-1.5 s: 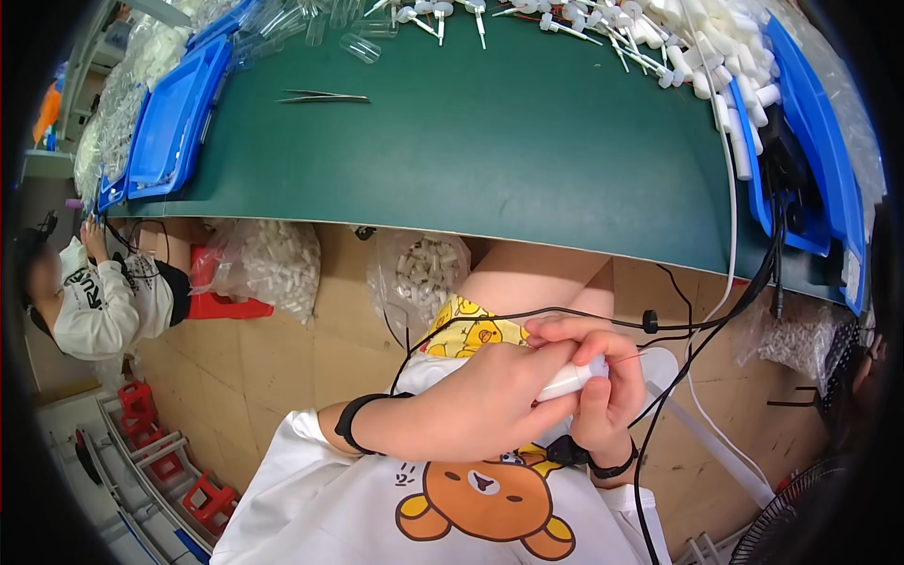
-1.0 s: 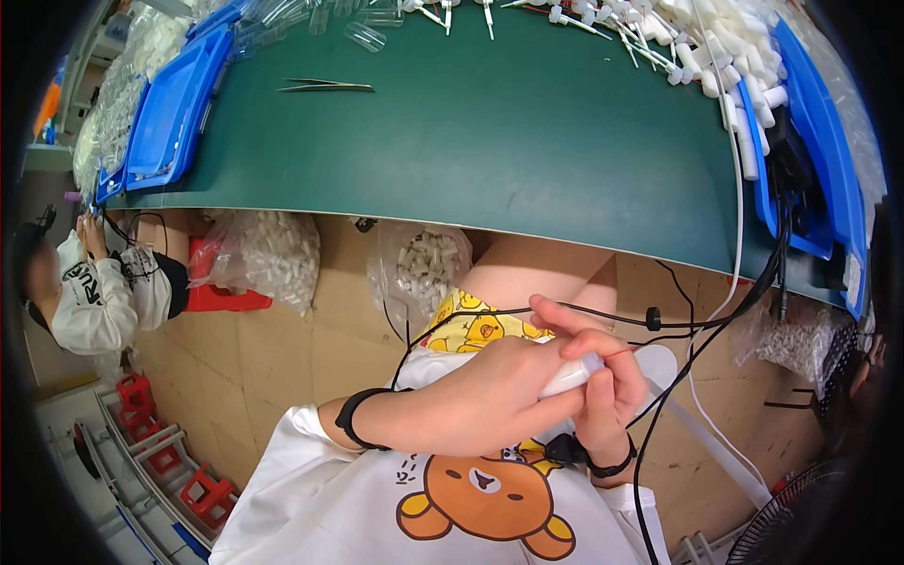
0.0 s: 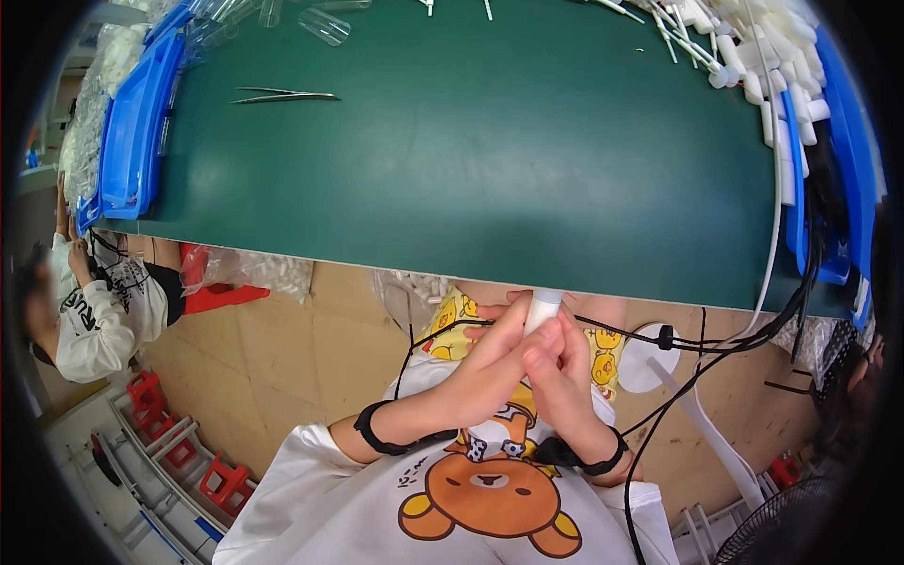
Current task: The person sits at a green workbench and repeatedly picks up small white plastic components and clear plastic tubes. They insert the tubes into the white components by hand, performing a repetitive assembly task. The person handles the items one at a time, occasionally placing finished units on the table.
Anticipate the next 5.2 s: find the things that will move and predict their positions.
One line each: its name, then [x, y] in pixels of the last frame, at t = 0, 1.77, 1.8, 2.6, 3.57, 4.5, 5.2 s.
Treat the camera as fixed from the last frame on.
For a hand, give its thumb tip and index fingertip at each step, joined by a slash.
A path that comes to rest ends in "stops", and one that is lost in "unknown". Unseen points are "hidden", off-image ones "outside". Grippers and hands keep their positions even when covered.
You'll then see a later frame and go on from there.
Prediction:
white cylinder with translucent cap and red wire: [542, 309] [496, 321] [500, 324] [510, 325] [523, 307] [557, 431] [538, 410]
left hand: [551, 320]/[562, 327] [503, 328]/[510, 318] [498, 326]/[511, 319] [528, 325]/[523, 346] [545, 309]/[541, 331] [541, 455]/[560, 441] [532, 421]/[558, 421]
right hand: [508, 356]/[518, 298] [490, 368]/[510, 303] [489, 368]/[508, 304] [482, 363]/[477, 312] [495, 323]/[482, 310] [561, 458]/[514, 377] [551, 414]/[502, 359]

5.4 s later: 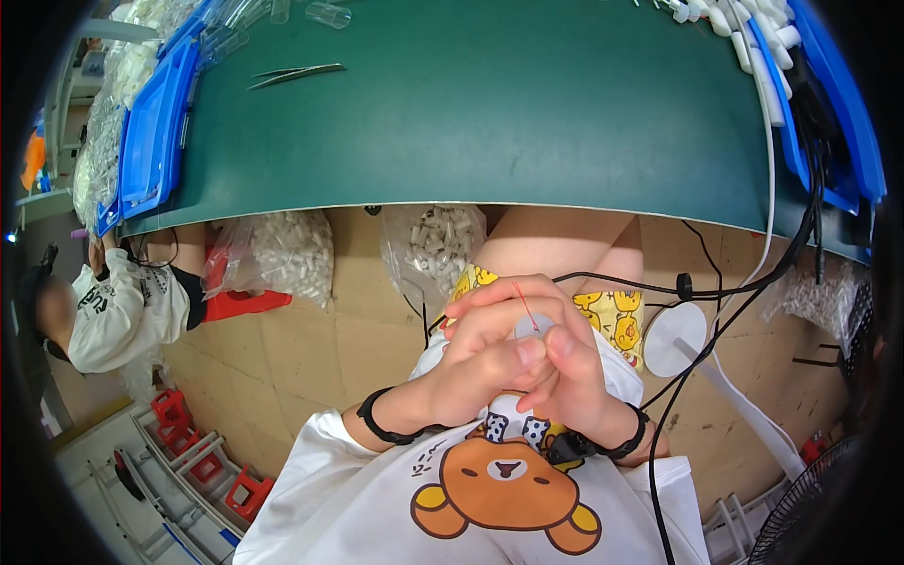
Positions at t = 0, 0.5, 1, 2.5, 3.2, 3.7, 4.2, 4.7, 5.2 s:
white cylinder with translucent cap and red wire: [534, 332] [523, 309] [514, 310] [530, 431] [534, 407] [541, 337] [531, 348] [539, 349] [542, 353]
left hand: [531, 348]/[577, 337] [498, 339]/[526, 319] [490, 279]/[543, 309] [543, 481]/[546, 423] [546, 446]/[555, 401] [551, 356]/[561, 340] [526, 303]/[561, 330] [529, 305]/[568, 329] [530, 305]/[572, 316]
right hand: [539, 329]/[486, 296] [534, 304]/[473, 275] [575, 271]/[474, 289] [511, 481]/[440, 389] [519, 440]/[462, 371] [553, 338]/[479, 320] [585, 307]/[518, 319] [592, 294]/[531, 361] [553, 314]/[496, 335]

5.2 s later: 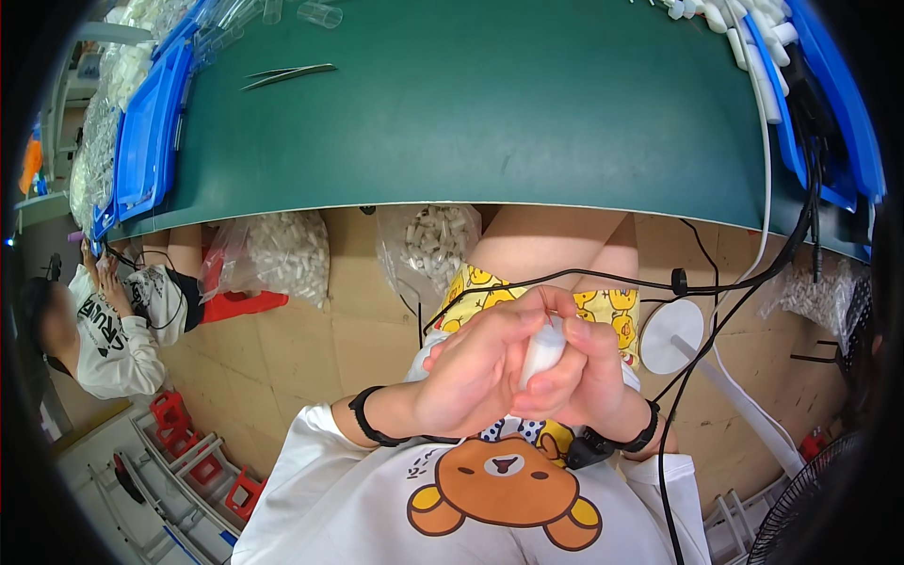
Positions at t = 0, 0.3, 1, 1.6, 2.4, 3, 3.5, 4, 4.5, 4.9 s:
white cylinder with translucent cap and red wire: [542, 353] [543, 339] [553, 356] [424, 269] hidden hidden hidden hidden hidden hidden
translucent cap with white stem and red wire: hidden hidden hidden hidden [657, 2] [657, 2] [653, 6] [671, 26] [679, 36] [679, 36]
left hand: [531, 305]/[572, 317] [531, 292]/[576, 311] [555, 389]/[574, 323] [419, 250]/[437, 253] [603, 349]/[624, 256] [485, 106]/[462, 34] [478, 106]/[446, 42] [483, 103]/[449, 42] [481, 110]/[448, 50] [478, 102]/[447, 46]
right hand: [554, 314]/[496, 335] [572, 296]/[511, 306] [653, 281]/[576, 282] [586, 256]/[552, 257] [597, 269]/[571, 257] [681, 130]/[688, 121] [670, 54]/[675, 28] [684, 41]/[689, 24] outside outside

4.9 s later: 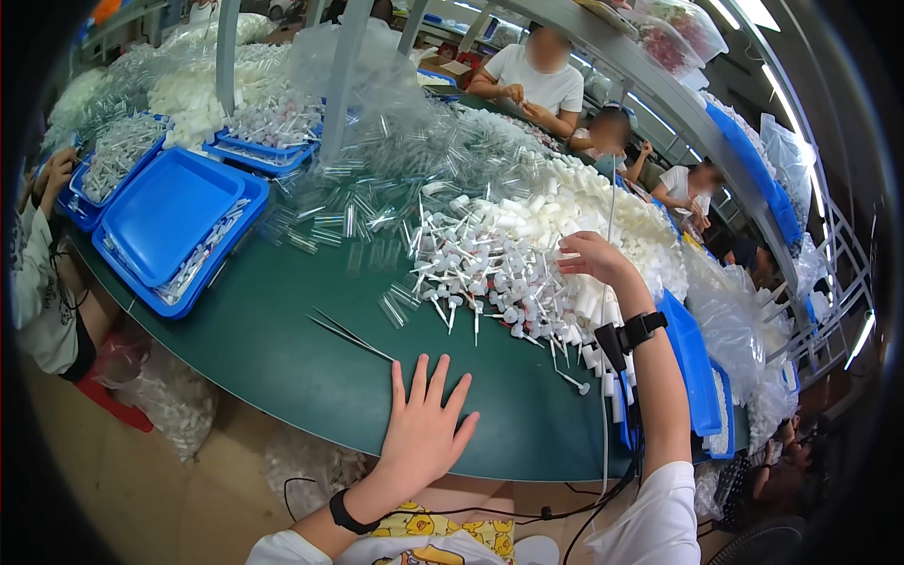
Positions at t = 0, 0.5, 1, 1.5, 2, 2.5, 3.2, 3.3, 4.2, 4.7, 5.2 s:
white plastic cylinder: hidden hidden hidden hidden [528, 447] [513, 491] [516, 509] stops
translucent cap with white stem and red wire: hidden hidden hidden hidden [564, 414] [560, 476] [551, 526] [542, 532] [536, 499] stops
right hand: [562, 239]/[561, 244] [577, 245]/[573, 248] [563, 245]/[560, 246] [587, 242]/[581, 242] [589, 431]/[552, 427] [567, 499]/[558, 475] [542, 533]/[542, 515] [535, 535]/[535, 520] [531, 512]/[537, 486] [541, 515]/[533, 494] [542, 513]/[538, 493]

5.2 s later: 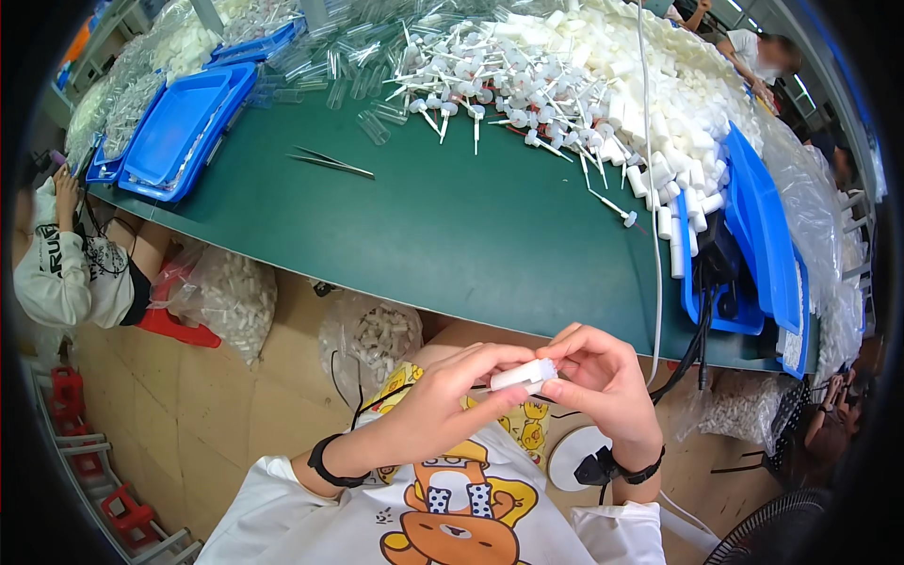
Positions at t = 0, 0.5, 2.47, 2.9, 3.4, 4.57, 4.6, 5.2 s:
white plastic cylinder: [514, 377] [515, 370] [504, 398] [495, 415] [491, 389] [485, 353] [485, 353] [476, 364]
translucent cap with white stem and red wire: [542, 370] [541, 370] [542, 398] [519, 411] [504, 375] [491, 344] [491, 343] [476, 348]
left hand: [521, 399]/[527, 362] [509, 381]/[510, 358] [500, 418]/[488, 389] [504, 437]/[494, 407] [505, 396]/[517, 381] [498, 350]/[501, 366] [497, 350]/[499, 366] [484, 376]/[491, 373]
right hand: [546, 389]/[544, 357] [526, 389]/[530, 342] [515, 413]/[524, 382] [496, 424]/[493, 405] [516, 391]/[495, 349] [461, 367]/[462, 356] [459, 365]/[460, 354] [510, 384]/[497, 359]

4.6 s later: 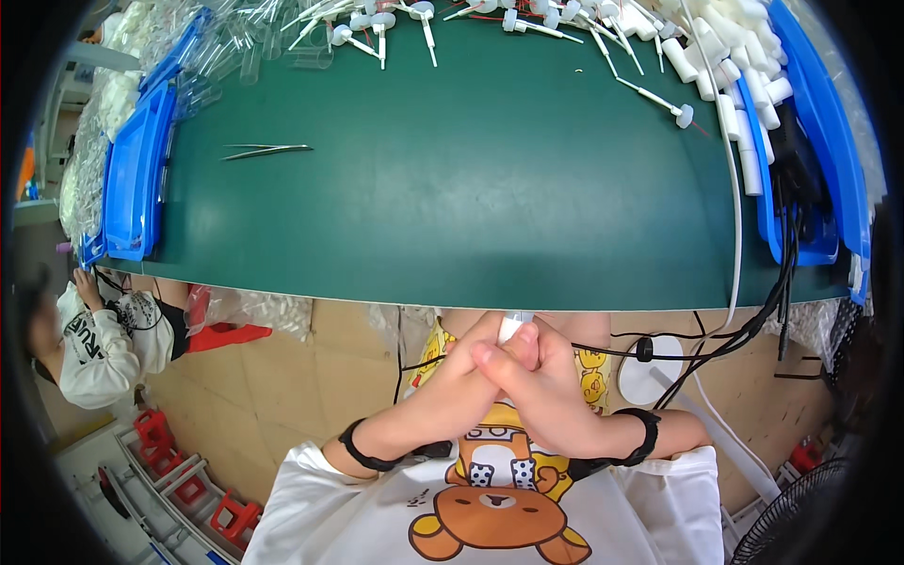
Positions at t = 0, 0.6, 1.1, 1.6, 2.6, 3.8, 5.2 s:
white plastic cylinder: [513, 331] [495, 365] [485, 384] [474, 382] [473, 398] [476, 394] [483, 401]
translucent cap with white stem and red wire: [518, 316] [493, 344] [486, 345] [476, 344] [471, 354] [471, 353] [476, 363]
left hand: [527, 327]/[533, 344] [506, 384]/[518, 370] [441, 435]/[488, 386] [431, 440]/[477, 385] [446, 465]/[475, 408] [450, 472]/[476, 411] [450, 370]/[524, 396]
right hand: [481, 355]/[483, 334] [546, 377]/[530, 337] [537, 387]/[517, 375] unknown

